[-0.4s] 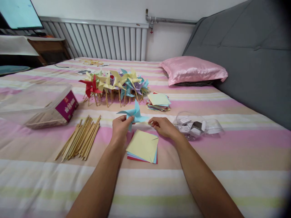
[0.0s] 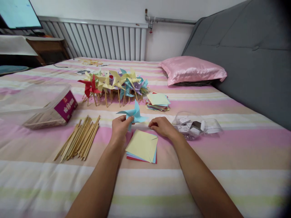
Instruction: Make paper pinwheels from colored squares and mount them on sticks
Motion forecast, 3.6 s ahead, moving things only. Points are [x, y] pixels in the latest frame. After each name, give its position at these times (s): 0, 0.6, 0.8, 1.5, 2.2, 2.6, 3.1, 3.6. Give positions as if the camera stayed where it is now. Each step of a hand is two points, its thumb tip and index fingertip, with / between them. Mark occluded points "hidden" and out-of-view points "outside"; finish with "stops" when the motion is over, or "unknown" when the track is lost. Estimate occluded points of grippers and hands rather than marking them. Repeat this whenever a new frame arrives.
light blue paper pinwheel: [134, 115] [134, 116] [134, 114] [140, 115] [140, 114] [140, 114] [140, 114] [142, 114]
left hand: [135, 117]/[134, 120] [135, 117]/[134, 120] [135, 116]/[134, 119] [142, 118]/[141, 119] [143, 118]/[142, 118] [143, 118]/[142, 119] stops
right hand: [152, 127]/[149, 128] [153, 126]/[149, 128] [154, 118]/[152, 119] [142, 119]/[142, 117] [143, 118]/[142, 117] [142, 117]/[143, 118] [141, 117]/[146, 117] [141, 117]/[141, 116]

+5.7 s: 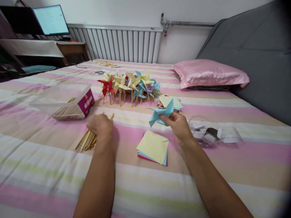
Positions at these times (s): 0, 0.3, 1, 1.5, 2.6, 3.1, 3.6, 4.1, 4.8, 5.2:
light blue paper pinwheel: [161, 114] [161, 114] [163, 113] [155, 125] [155, 122] stops
thin wooden stick: hidden hidden [123, 105] [147, 110] [149, 119] stops
left hand: [111, 116]/[112, 117] [111, 121]/[110, 122] [123, 107]/[124, 108] [144, 114]/[144, 114] [146, 120]/[148, 122] [146, 120]/[146, 123] [146, 119]/[146, 121] stops
right hand: [160, 116]/[160, 113] [159, 116]/[159, 114] [161, 115]/[161, 112] [162, 122]/[160, 121] [162, 118]/[157, 121] [164, 118]/[157, 120] [164, 119]/[157, 121] [163, 120]/[158, 121] stops

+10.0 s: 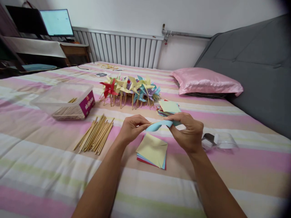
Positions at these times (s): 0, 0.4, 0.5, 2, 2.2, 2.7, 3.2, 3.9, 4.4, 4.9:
light blue paper pinwheel: [161, 124] [170, 117] [171, 116] [121, 117] [123, 116] [125, 118] [128, 119] [131, 121] stops
thin wooden stick: [151, 124] [155, 124] [156, 123] [123, 142] [125, 140] [126, 142] [127, 142] [130, 145] stops
left hand: [152, 125]/[153, 125] [150, 127]/[153, 128] [152, 128]/[154, 129] [129, 153]/[131, 153] [130, 152]/[133, 153] [131, 155]/[132, 158] [131, 158]/[132, 161] stops
right hand: [168, 121]/[166, 121] [168, 118]/[173, 112] [171, 114]/[178, 106] [182, 174]/[178, 171] [182, 172]/[178, 170] [180, 171]/[177, 169] stops

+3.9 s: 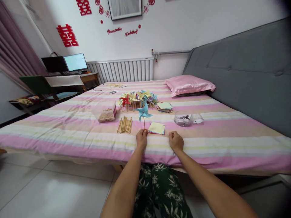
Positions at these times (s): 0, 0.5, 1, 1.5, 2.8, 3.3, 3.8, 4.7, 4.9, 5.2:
light blue paper pinwheel: [144, 112] [144, 111] [144, 111] [143, 112] [143, 97] [154, 95] stops
thin wooden stick: [145, 124] [145, 123] [145, 123] [144, 124] [145, 110] [153, 106] [155, 108] stops
left hand: [147, 129]/[147, 131] [146, 129]/[148, 131] [147, 130]/[148, 131] [146, 130]/[147, 131] [147, 114]/[147, 115] [154, 111]/[154, 111] [156, 112]/[156, 113] stops
right hand: [171, 133]/[171, 134] [171, 133]/[170, 134] [171, 133]/[170, 134] [170, 133]/[169, 134] [167, 112]/[166, 115] [159, 100]/[158, 102] [161, 98]/[162, 101] [157, 101]/[157, 105] [158, 100]/[159, 104] [161, 99]/[161, 103]

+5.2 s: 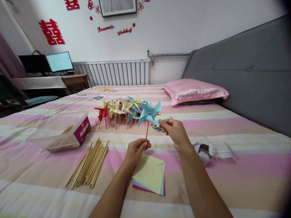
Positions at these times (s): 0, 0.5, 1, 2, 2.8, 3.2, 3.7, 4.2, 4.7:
light blue paper pinwheel: [150, 113] [157, 116] [158, 118] [158, 119] [157, 118] [156, 119] [151, 114] [148, 113] [153, 115]
thin wooden stick: [147, 133] [152, 134] [153, 136] [153, 136] [153, 136] [151, 139] [149, 134] [147, 132] [151, 134]
left hand: [149, 143]/[149, 143] [151, 145]/[152, 146] [151, 147]/[154, 148] [151, 147]/[153, 150] [151, 147]/[153, 147] [151, 147]/[155, 149] [150, 145]/[152, 145] [150, 143]/[151, 143] [152, 146]/[153, 146]
right hand: [158, 119]/[160, 126] [159, 117]/[158, 115] [157, 118]/[157, 117] [156, 118]/[157, 119] [155, 118]/[156, 108] [144, 126]/[151, 109] [163, 118]/[165, 117] [154, 119]/[154, 128] [166, 112]/[164, 121]

